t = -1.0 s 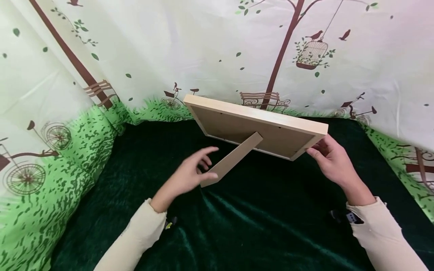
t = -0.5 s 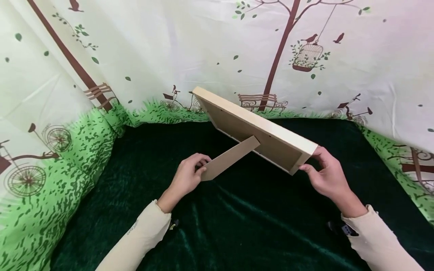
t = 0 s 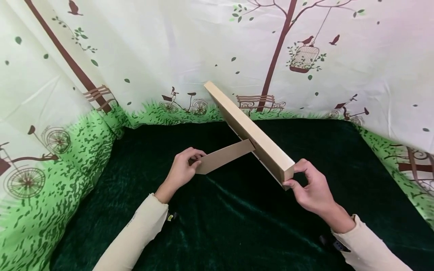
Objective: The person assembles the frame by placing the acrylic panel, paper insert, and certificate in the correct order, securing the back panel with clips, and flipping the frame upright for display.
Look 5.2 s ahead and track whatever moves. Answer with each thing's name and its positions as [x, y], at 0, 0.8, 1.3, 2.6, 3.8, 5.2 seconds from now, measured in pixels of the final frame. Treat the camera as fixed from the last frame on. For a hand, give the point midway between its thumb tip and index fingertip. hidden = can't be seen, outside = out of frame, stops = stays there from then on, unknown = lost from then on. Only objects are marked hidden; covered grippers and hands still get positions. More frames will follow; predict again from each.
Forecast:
wooden picture frame with certificate: [250, 135] [248, 139] [247, 137] [246, 140] [236, 144] [241, 137]
left hand: [206, 159] [198, 155] [200, 145] [247, 131] [221, 166] [216, 156]
right hand: [291, 177] [283, 177] [264, 178] [258, 187] [263, 120] [277, 113]

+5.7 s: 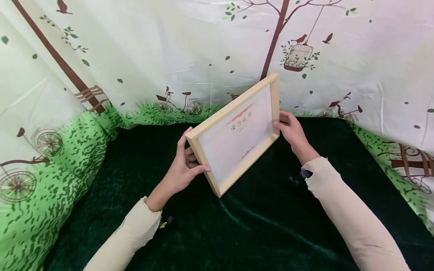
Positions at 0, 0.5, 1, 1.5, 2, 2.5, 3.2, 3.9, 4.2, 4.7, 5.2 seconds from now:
left hand: [203, 148] [202, 159] [203, 157] [204, 154] [195, 145] [184, 135] [176, 130] stops
right hand: [281, 115] [280, 122] [281, 128] [284, 129] [286, 135] [286, 143] [296, 119] stops

